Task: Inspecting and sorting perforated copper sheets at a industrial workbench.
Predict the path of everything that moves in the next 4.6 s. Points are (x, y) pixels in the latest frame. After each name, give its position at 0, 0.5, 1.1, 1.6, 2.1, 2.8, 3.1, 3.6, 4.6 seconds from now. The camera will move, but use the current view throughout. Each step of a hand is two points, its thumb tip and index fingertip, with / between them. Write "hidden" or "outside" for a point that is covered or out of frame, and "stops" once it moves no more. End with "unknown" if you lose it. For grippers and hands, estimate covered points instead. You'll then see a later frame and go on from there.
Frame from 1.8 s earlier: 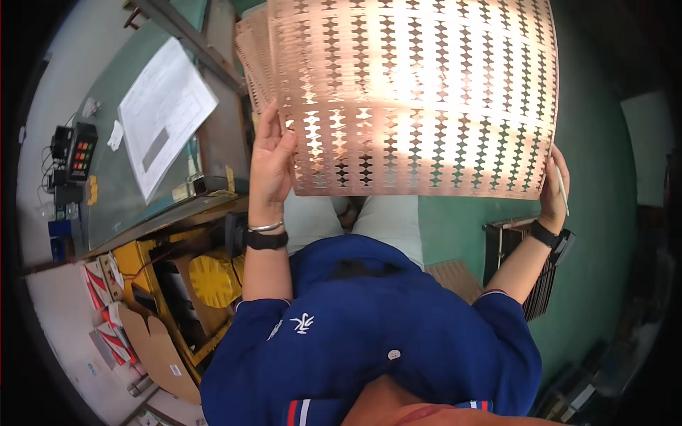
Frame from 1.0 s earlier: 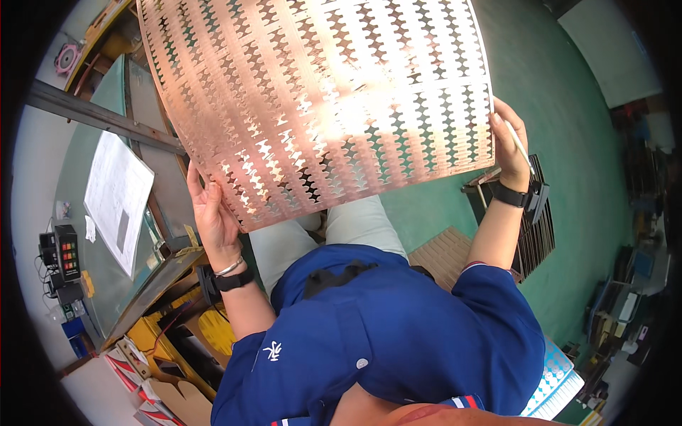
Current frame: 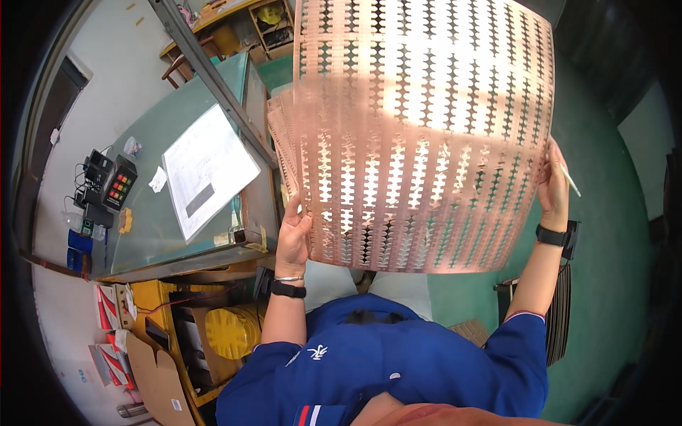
perforated copper sheet: (421, 130) (446, 124) (434, 135) (402, 225) (421, 185) (417, 163) (400, 169) (404, 172) (400, 133)
white pen: (570, 179) (569, 203) (566, 213) (586, 152) (571, 192) (549, 232) (543, 242) (547, 257) (542, 256)
left hand: (309, 216)/(304, 189) (299, 192)/(307, 170) (305, 166)/(307, 151) (281, 171)/(276, 152) (295, 173)/(314, 153) (301, 176)/(302, 147) (284, 173)/(285, 145) (280, 176)/(277, 149) (271, 182)/(264, 156)
right hand: (555, 145)/(540, 131) (564, 167)/(556, 160) (560, 177)/(553, 166) (587, 166)/(587, 144) (549, 173)/(544, 156) (522, 206)/(516, 194) (534, 217)/(525, 201) (540, 226)/(539, 207) (537, 226)/(530, 213)

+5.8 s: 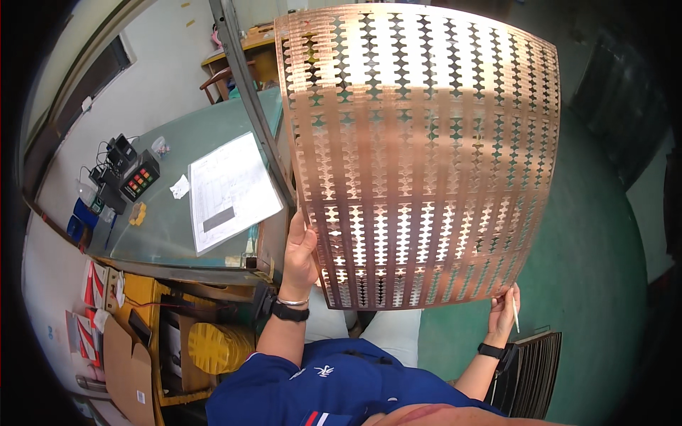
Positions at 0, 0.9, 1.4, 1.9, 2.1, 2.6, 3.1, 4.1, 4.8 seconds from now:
perforated copper sheet: (418, 158) (434, 212) (493, 201) (493, 176) (477, 180) (466, 180) (466, 180) (466, 180) hidden
perforated copper sheet: hidden (377, 191) (377, 191) (377, 191) (377, 191) (374, 191) (372, 193) (382, 199) (430, 210)
white pen: (516, 313) (488, 321) (528, 292) (515, 222) (500, 226) (448, 239) (452, 233) (480, 207) (538, 272)
left hand: (311, 230)/(308, 200) (379, 234)/(375, 217) (376, 235)/(388, 232) (341, 246)/(344, 239) (328, 242)/(328, 234) (320, 243)/(319, 232) (318, 231)/(317, 223) (318, 243)/(312, 234) (322, 221)/(335, 218)
right hand: (513, 289)/(511, 281) (477, 293)/(477, 274) (524, 267)/(527, 254) (508, 216)/(505, 219) (493, 225)/(493, 222) (449, 230)/(448, 221) (451, 225)/(450, 216) (468, 202)/(463, 202) (528, 252)/(526, 235)

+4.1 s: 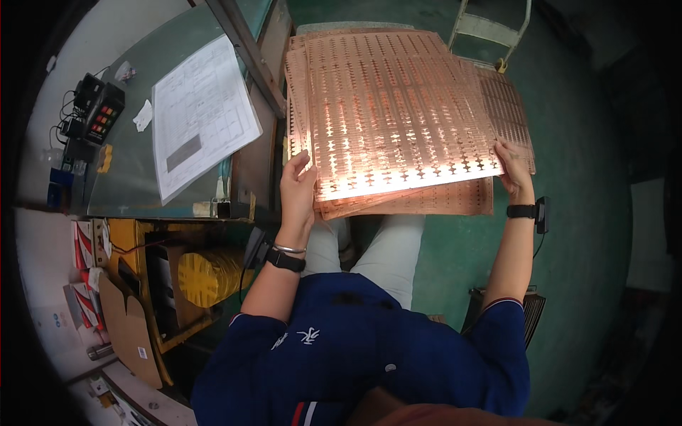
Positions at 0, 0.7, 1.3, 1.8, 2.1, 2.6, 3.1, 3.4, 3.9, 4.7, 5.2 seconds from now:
perforated copper sheet: (396, 115) (460, 144) (458, 171) (456, 174) (454, 184) (458, 177) (483, 140) (494, 125) (505, 130) (460, 230) (479, 186)
white pen: (511, 151) (556, 252) (556, 288) (598, 249) (597, 267) (596, 275) (587, 276) (585, 278) (583, 275) (607, 228) (586, 266)
left hand: (313, 167)/(306, 153) (318, 146)/(336, 138) (336, 150)/(338, 134) (319, 146)/(320, 131) (315, 142)/(318, 126) (313, 140)/(315, 125) (317, 150)/(314, 135) (322, 154)/(321, 139) (328, 143)/(333, 115) (331, 153)/(327, 125) (352, 159)/(361, 124)
right hand: (499, 142)/(492, 138) (553, 226)/(555, 205) (556, 265)/(553, 241) (596, 213)/(592, 192) (601, 225)/(601, 202) (606, 237)/(607, 210) (598, 238)/(600, 214) (596, 240)/(598, 219) (593, 238)/(595, 221) (615, 244)/(615, 231) (578, 244)/(576, 228)

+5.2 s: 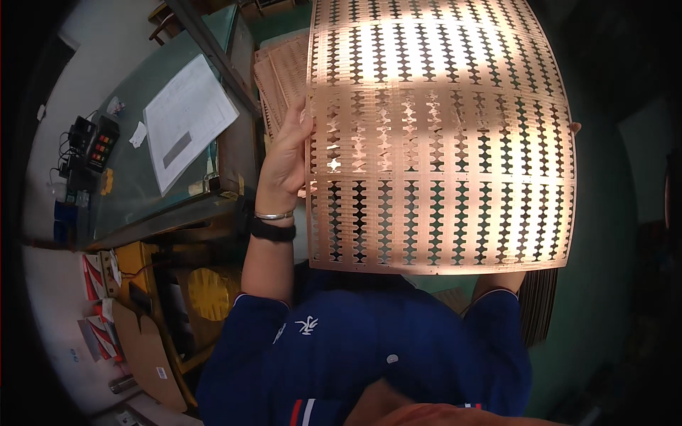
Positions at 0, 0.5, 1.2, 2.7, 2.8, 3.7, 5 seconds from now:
perforated copper sheet: (439, 122) (422, 124) (414, 108) (417, 91) (427, 94) (503, 78) hidden
perforated copper sheet: (298, 110) (298, 110) (298, 110) (298, 110) (298, 110) (298, 110) (376, 76)
white pen: (575, 170) (567, 211) (552, 220) (483, 224) (488, 224) (531, 133) (529, 137)
left hand: (312, 113)/(316, 90) (293, 110)/(290, 80) (266, 119)/(262, 91) (339, 127)/(329, 109) (347, 128)/(338, 110) (326, 162)/(331, 154) (295, 146)/(302, 140)
right hand: (561, 156)/(552, 141) (567, 177)/(556, 161) (549, 194)/(548, 184) (468, 188)/(469, 167) (475, 190)/(476, 170) (523, 118)/(519, 117) (506, 113)/(495, 100)

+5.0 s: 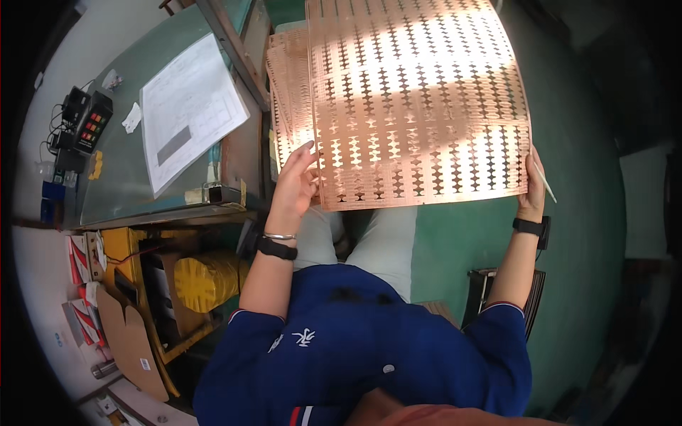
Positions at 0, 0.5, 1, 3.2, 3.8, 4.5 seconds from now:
perforated copper sheet: (418, 101) (483, 169) (468, 141) (454, 184) (455, 182) (433, 118)
white pen: (545, 181) (558, 258) (553, 250) hidden (565, 219) (542, 254)
left hand: (306, 151)/(313, 143) (337, 100)/(347, 95) (315, 113)/(318, 100) (328, 101)/(332, 73) (325, 107)/(335, 81) (286, 110)/(281, 76)
right hand: (528, 153)/(519, 137) (556, 235)/(555, 209) (546, 227)/(536, 211) (574, 168)/(571, 145) (568, 180)/(564, 154) (537, 229)/(534, 212)

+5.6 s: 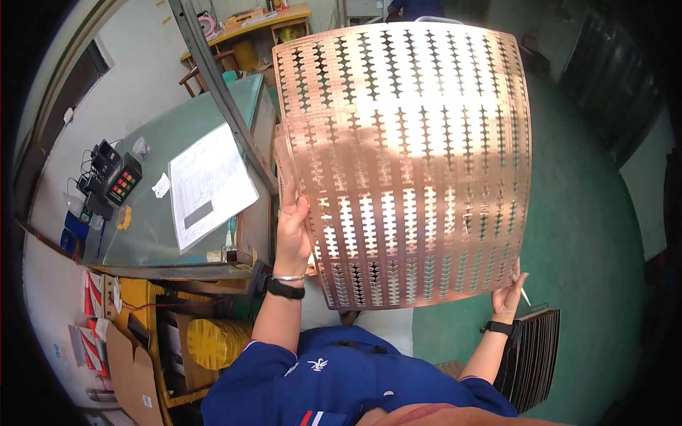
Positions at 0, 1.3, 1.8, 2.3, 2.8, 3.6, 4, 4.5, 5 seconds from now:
perforated copper sheet: (407, 165) (499, 138) (455, 149) (455, 149) (455, 149) (455, 149) hidden hidden hidden
perforated copper sheet: hidden (361, 179) (361, 179) (361, 179) (364, 178) (374, 164) (425, 171) (425, 193) (423, 185)
white pen: (522, 291) (534, 205) (476, 204) (447, 217) (451, 213) (481, 179) (539, 247) (551, 282) (579, 255)
left hand: (307, 199)/(302, 172) (316, 228)/(314, 217) (305, 231)/(302, 221) (302, 221)/(298, 211) (311, 220)/(307, 209) (304, 213)/(303, 203) (309, 191)/(315, 186) (311, 189)/(316, 183) (306, 195)/(313, 187)
right hand: (524, 273)/(514, 258) (527, 184)/(529, 178) (469, 191)/(469, 185) (443, 203)/(442, 195) (445, 200)/(445, 194) (463, 166)/(456, 154) (531, 221)/(529, 200) (547, 261)/(546, 238) (572, 217)/(564, 199)

